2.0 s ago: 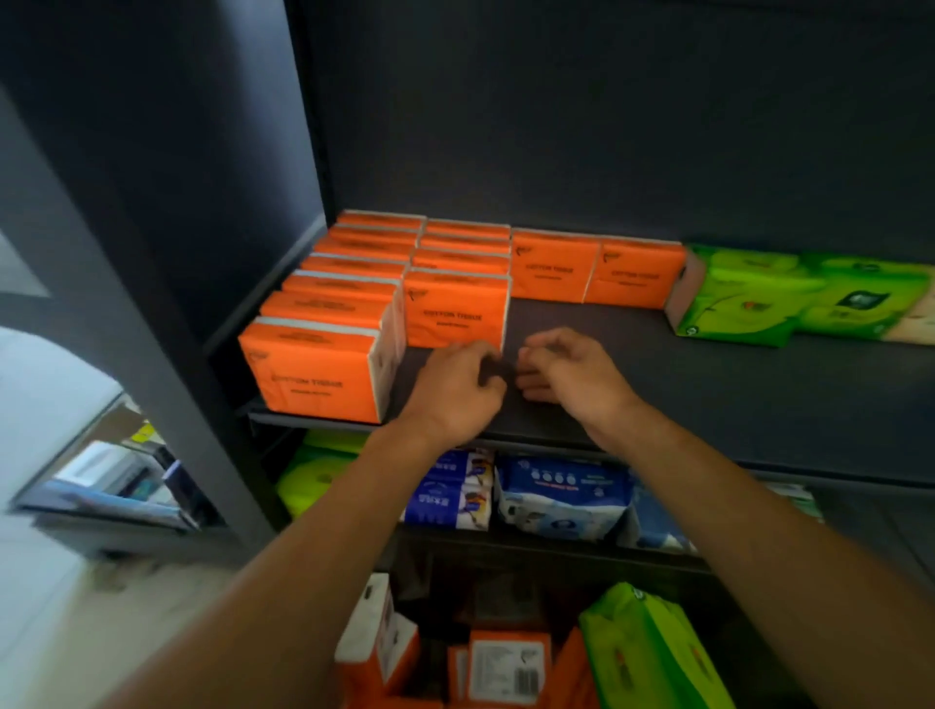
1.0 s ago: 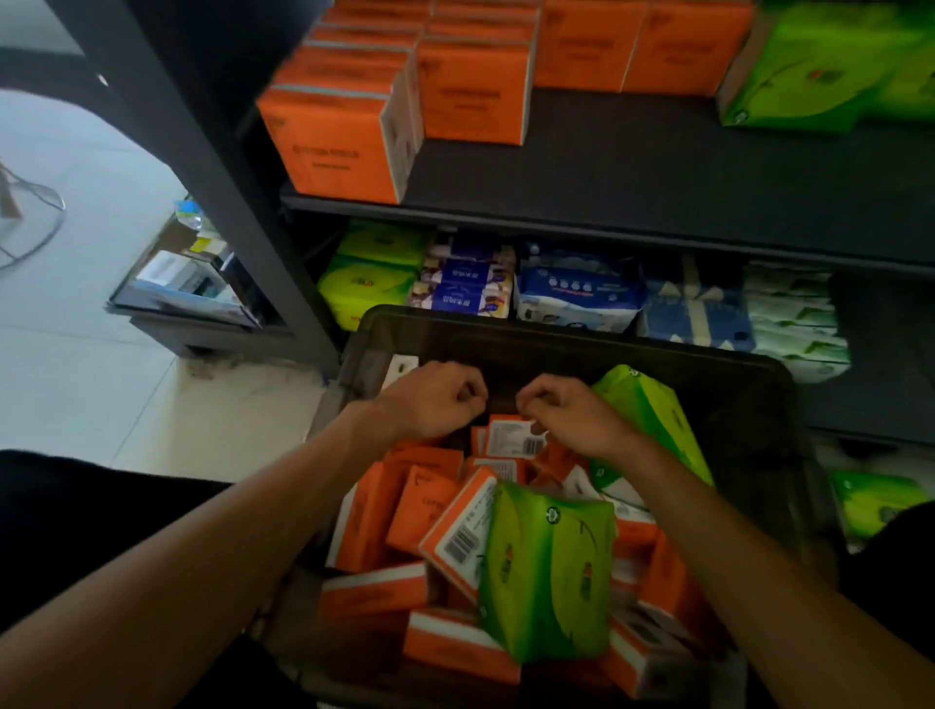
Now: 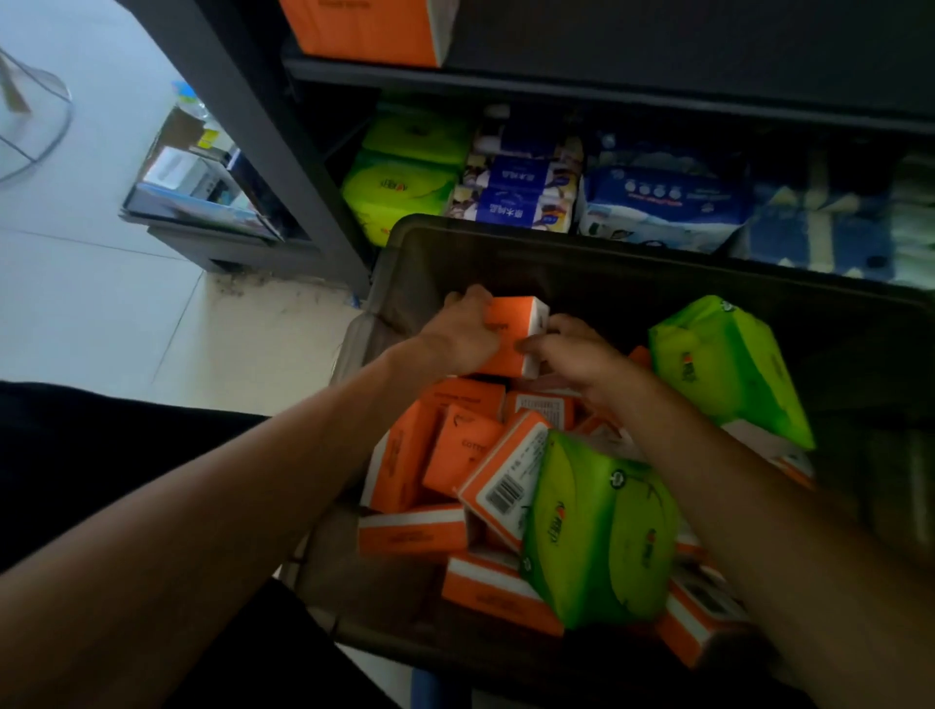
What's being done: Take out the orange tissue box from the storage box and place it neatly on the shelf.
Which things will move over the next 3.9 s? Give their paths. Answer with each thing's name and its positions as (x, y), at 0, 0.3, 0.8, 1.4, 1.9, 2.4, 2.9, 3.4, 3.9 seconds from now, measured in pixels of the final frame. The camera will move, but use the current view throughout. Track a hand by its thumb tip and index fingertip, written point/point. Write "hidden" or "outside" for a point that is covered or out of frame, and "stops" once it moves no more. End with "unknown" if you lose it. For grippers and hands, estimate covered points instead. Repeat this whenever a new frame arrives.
orange cotton tissue pack: (507, 335) (550, 325) (615, 183) outside outside outside outside stops
left hand: (506, 337)/(488, 306) (530, 297)/(504, 265) (556, 158)/(559, 118) outside outside outside outside (589, 281)/(610, 296) (551, 389)/(568, 400)
right hand: (516, 340)/(522, 331) (581, 349)/(579, 332) (674, 219)/(660, 219) outside outside outside (664, 24)/(662, 10) (657, 314)/(639, 319) (586, 411)/(585, 407)

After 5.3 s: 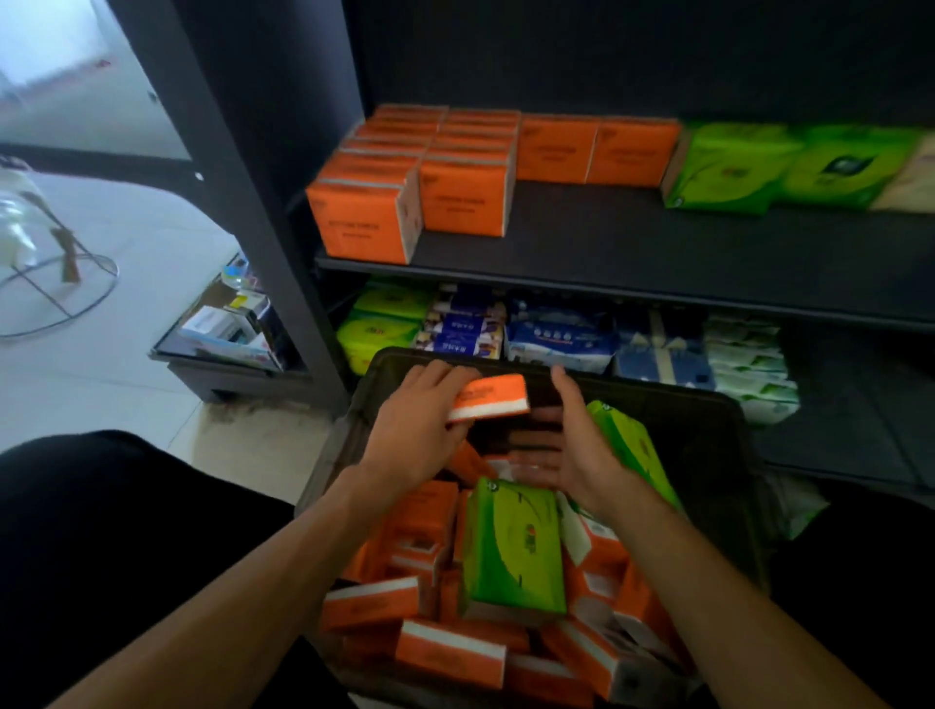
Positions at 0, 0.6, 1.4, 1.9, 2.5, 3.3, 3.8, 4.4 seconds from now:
orange cotton tissue pack: (486, 398) (485, 325) (462, 246) (482, 212) (461, 205) stops
left hand: (466, 419)/(477, 367) (451, 321)/(451, 311) (455, 256)/(454, 241) (450, 244)/(447, 223) (492, 219)/(495, 197) (493, 325)/(511, 327) (477, 461)/(492, 467) (454, 454)/(461, 431)
right hand: (540, 373)/(514, 416) (513, 331)/(523, 311) (492, 247)/(494, 245) (498, 216)/(524, 198) (483, 213)/(496, 205) (520, 335)/(512, 349) (532, 473)/(527, 482) (442, 448)/(467, 442)

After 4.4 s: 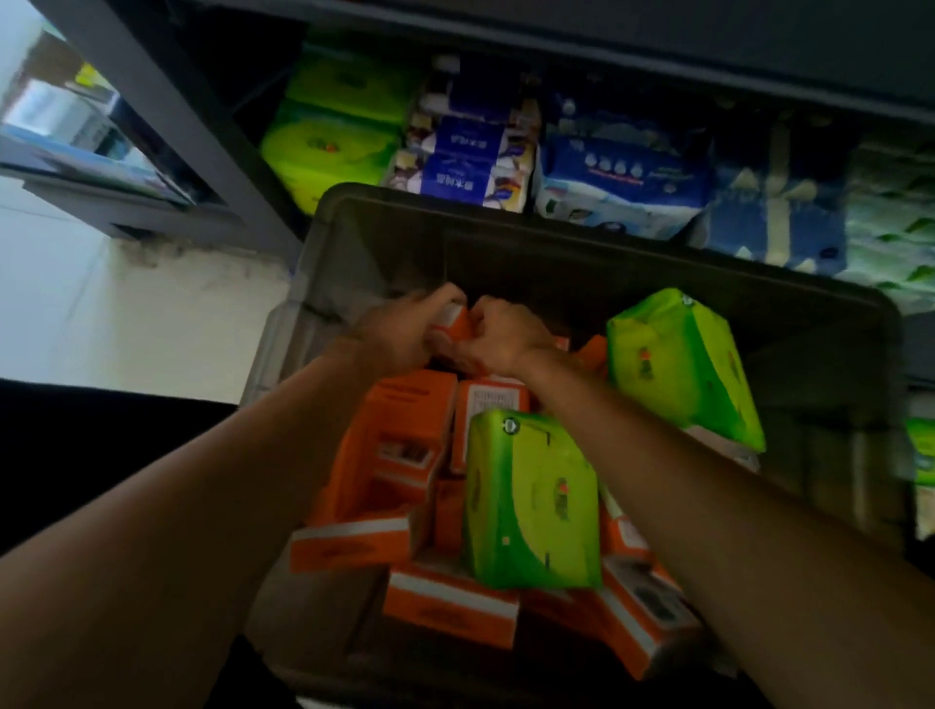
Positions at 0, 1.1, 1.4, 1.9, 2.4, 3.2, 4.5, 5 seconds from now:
orange cotton tissue pack: (453, 327) (488, 265) (464, 174) (470, 92) (476, 15) outside outside outside
orange cotton tissue pack: (622, 526) (622, 526) (622, 526) (622, 526) (622, 526) (622, 526) (622, 526) (647, 522)
green soft tissue pack: (533, 500) (533, 500) (533, 500) (533, 500) (533, 500) (533, 500) (533, 500) (509, 468)
left hand: (452, 347)/(461, 312) (439, 201)/(449, 201) (289, 11)/(417, 229) (327, 213)/outside (348, 6)/outside (474, 73)/outside (595, 406)/(606, 414) (595, 510)/(606, 439)
right hand: (436, 338)/(469, 325) (570, 267)/(546, 274) (575, 139)/(560, 126) (613, 33)/outside (551, 12)/outside outside (609, 422)/(604, 416) (605, 524)/(619, 452)

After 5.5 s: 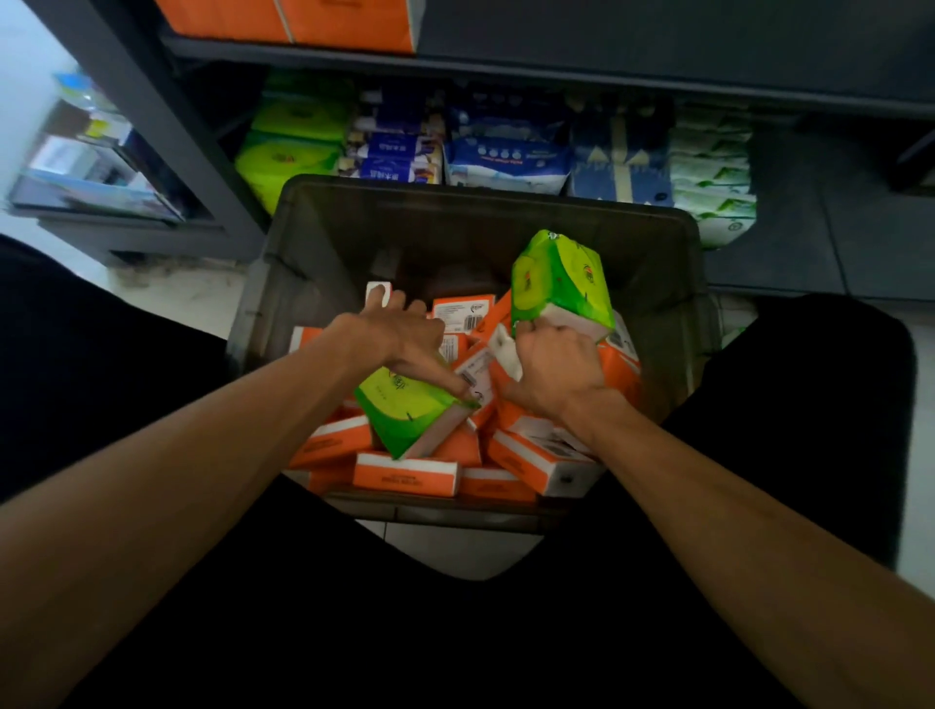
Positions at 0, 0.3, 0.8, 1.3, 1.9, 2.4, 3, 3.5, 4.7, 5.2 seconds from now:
orange cotton tissue pack: (507, 360) (490, 320) (477, 323) (465, 280) (479, 242) (525, 46) outside outside stops
left hand: (474, 397)/(434, 345) (460, 348)/(459, 290) (483, 311)/(474, 295) (450, 245)/(425, 210) (449, 225)/(462, 210) (477, 1)/outside outside outside outside outside
right hand: (500, 368)/(520, 328) (483, 314)/(498, 304) (526, 298)/(509, 324) (506, 290)/(490, 330) (505, 239)/(502, 235) (563, 48)/(564, 50) outside outside outside outside

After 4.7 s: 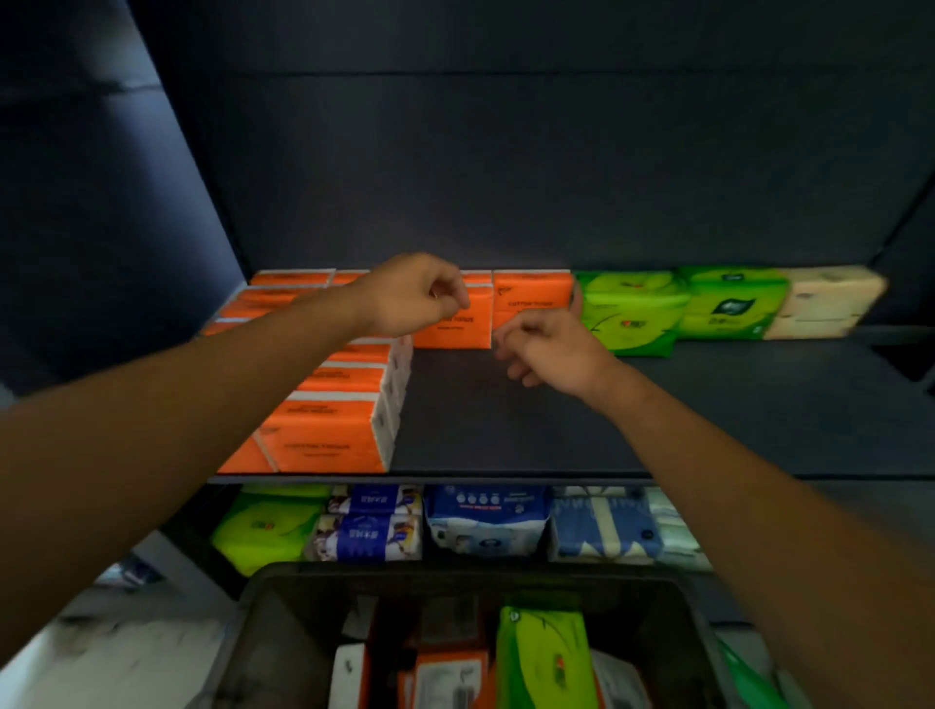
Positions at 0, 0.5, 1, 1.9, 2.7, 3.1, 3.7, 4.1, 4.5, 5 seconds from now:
orange cotton tissue pack: outside outside outside outside outside outside (459, 474) (482, 377) (467, 329) (451, 331)
left hand: (451, 302)/(468, 305) (512, 440)/(537, 447) (522, 672)/(537, 680) outside outside outside/(439, 699) (405, 498)/(414, 459) (431, 383)/(433, 335) (430, 324)/(434, 289) (416, 304)/(421, 293)
right hand: (504, 334)/(493, 342) (571, 461)/(558, 477) (548, 693)/outside outside (568, 706)/outside (517, 706)/outside (522, 485)/(510, 485) (524, 388)/(518, 381) (483, 344)/(496, 331) (474, 337)/(491, 341)

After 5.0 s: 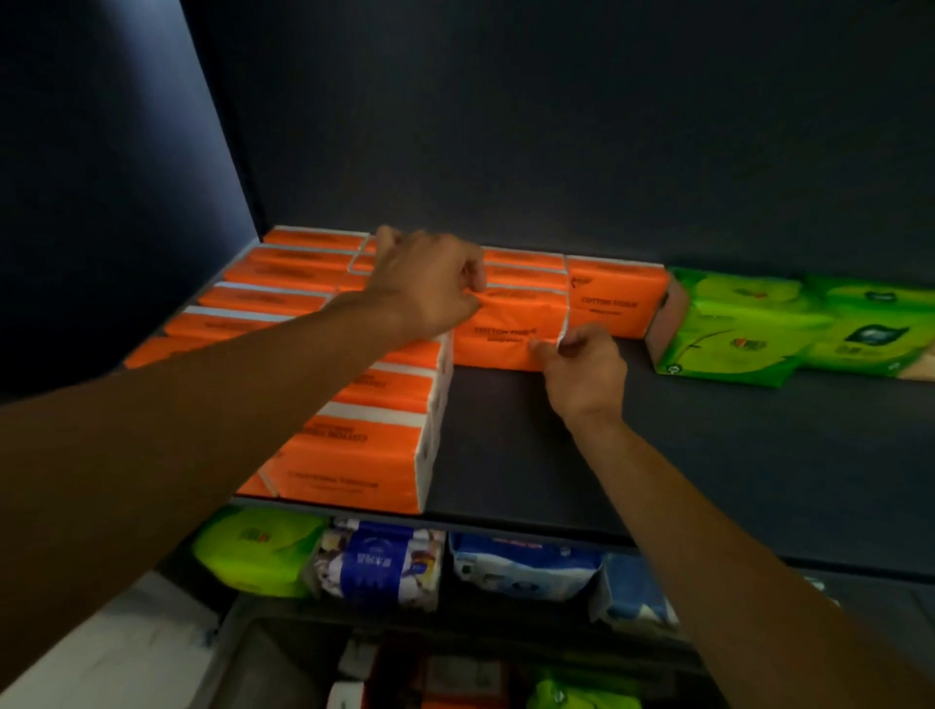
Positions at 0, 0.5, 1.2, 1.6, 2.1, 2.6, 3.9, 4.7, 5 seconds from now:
orange cotton tissue pack: outside outside outside outside outside outside outside (600, 451) (548, 356)
left hand: (473, 290)/(480, 275) (500, 323)/(518, 315) outside outside outside outside outside/(498, 707) (548, 430)/(554, 310) (505, 348)/(515, 284)
right hand: (537, 338)/(560, 346) (562, 366)/(557, 378) outside outside outside outside outside/(622, 686) (629, 442)/(635, 400) (572, 366)/(602, 341)

